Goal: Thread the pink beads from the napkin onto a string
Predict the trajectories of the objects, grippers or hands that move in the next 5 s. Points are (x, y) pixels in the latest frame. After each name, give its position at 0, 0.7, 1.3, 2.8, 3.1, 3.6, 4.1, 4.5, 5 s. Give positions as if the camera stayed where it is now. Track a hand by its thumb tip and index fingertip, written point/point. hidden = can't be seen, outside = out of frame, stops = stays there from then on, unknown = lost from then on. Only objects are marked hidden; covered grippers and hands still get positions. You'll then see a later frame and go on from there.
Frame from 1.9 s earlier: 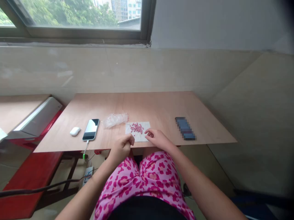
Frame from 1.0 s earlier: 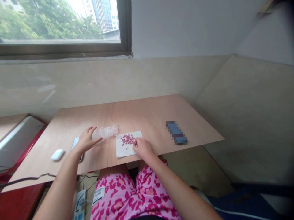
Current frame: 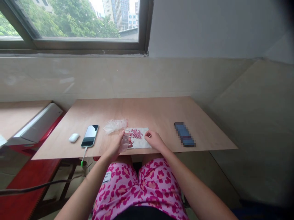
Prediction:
small clear zip bag: (124, 144) (134, 144) (134, 151) (131, 146) (130, 147) (130, 145) (120, 138) (118, 137) (121, 139)
left hand: (124, 131)/(130, 136) (138, 147)/(133, 140) (141, 156)/(138, 141) (134, 147)/(135, 137) (133, 149)/(135, 137) (135, 147)/(134, 136) (128, 138)/(126, 137) (126, 137)/(125, 136) (129, 140)/(128, 135)
right hand: (146, 137)/(145, 138) (139, 139)/(139, 140) (136, 150)/(137, 152) (135, 141)/(133, 143) (133, 149)/(131, 149) (134, 145)/(132, 145) (134, 143)/(132, 142) (133, 143)/(133, 144) (126, 133)/(126, 134)

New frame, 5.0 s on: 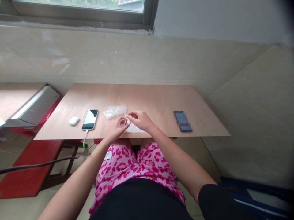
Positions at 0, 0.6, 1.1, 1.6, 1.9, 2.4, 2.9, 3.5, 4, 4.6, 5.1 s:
small clear zip bag: (122, 123) (121, 122) (128, 126) (123, 124) (124, 124) (125, 125) (125, 125) (129, 128) (125, 126) stops
left hand: (131, 124)/(129, 119) (129, 122)/(127, 121) (133, 127)/(131, 124) (130, 121)/(129, 120) (133, 124)/(131, 123) (132, 124)/(131, 122) (131, 123)/(131, 121) (137, 129)/(136, 126) (133, 125)/(132, 123) stops
right hand: (128, 117)/(128, 118) (143, 121)/(142, 121) (132, 121)/(130, 121) (142, 121)/(141, 120) (142, 117)/(141, 119) (143, 120)/(141, 121) (141, 124)/(141, 124) (134, 123)/(134, 124) (145, 123)/(143, 123) (141, 123)/(141, 124) (140, 121)/(140, 122)

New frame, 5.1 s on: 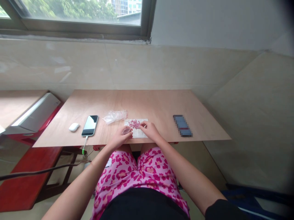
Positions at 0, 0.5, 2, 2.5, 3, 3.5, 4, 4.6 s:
small clear zip bag: (126, 131) (127, 132) (133, 139) (138, 137) (137, 139) (137, 139) (139, 135) (139, 136)
left hand: (134, 132)/(133, 130) (135, 133)/(134, 132) (140, 137)/(141, 135) (139, 135)/(138, 136) (138, 136)/(138, 137) (139, 135)/(137, 138) (137, 132)/(134, 134) (136, 132)/(134, 133)
right hand: (140, 126)/(139, 127) (141, 126)/(140, 126) (140, 136)/(139, 137) (141, 135)/(140, 137) (141, 137)/(141, 138) (143, 136)/(143, 138) (145, 133)/(145, 136) (144, 137)/(144, 138)

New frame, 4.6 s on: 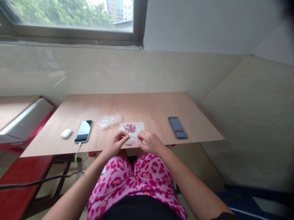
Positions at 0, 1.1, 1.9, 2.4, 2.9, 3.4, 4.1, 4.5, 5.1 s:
small clear zip bag: (132, 141) (135, 132) (154, 114) stops
small clear zip bag: hidden hidden hidden (100, 119) (127, 143) (129, 138) (128, 142) (130, 146) (129, 144)
left hand: (130, 136)/(129, 138) (124, 131)/(124, 132) (105, 115)/(101, 114) (99, 116)/(99, 115) (130, 137)/(130, 129) (126, 133)/(126, 135) (133, 146)/(131, 133) (135, 149)/(137, 139) (129, 141)/(129, 142)
right hand: (139, 141)/(139, 142) (140, 127)/(142, 127) (156, 124)/(154, 120) (153, 126)/(152, 124) (129, 139)/(129, 138) (135, 132)/(135, 134) (131, 140)/(132, 136) (133, 145)/(132, 139) (130, 142)/(129, 142)

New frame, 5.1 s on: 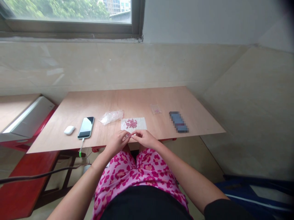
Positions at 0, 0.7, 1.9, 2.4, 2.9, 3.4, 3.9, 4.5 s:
small clear zip bag: (131, 139) (130, 137) (128, 135) (128, 135) (128, 135) (127, 136) (122, 133) (122, 131)
left hand: (131, 136)/(131, 137) (131, 133)/(131, 132) (133, 139)/(132, 131) (127, 141)/(130, 128) (128, 140)/(130, 127) (126, 138)/(129, 133) (122, 134)/(124, 131) (124, 130)/(124, 126)
right hand: (132, 136)/(130, 137) (132, 135)/(132, 135) (132, 135)/(132, 130) (133, 136)/(131, 136) (132, 138)/(130, 138) (126, 146)/(122, 141) (138, 122)/(135, 121) (140, 123)/(139, 124)

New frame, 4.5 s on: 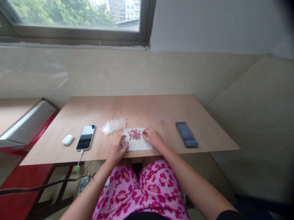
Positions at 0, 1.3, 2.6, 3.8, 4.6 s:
small clear zip bag: (124, 143) (123, 142) (114, 142) (115, 143) (118, 143)
left hand: (127, 143)/(127, 138) (125, 141)/(126, 138) (116, 134)/(117, 131) (119, 138)/(120, 132) (126, 143)/(128, 139)
right hand: (144, 134)/(143, 135) (126, 138)/(126, 138) (133, 139)/(131, 139) (131, 136)/(131, 137) (122, 134)/(122, 136)

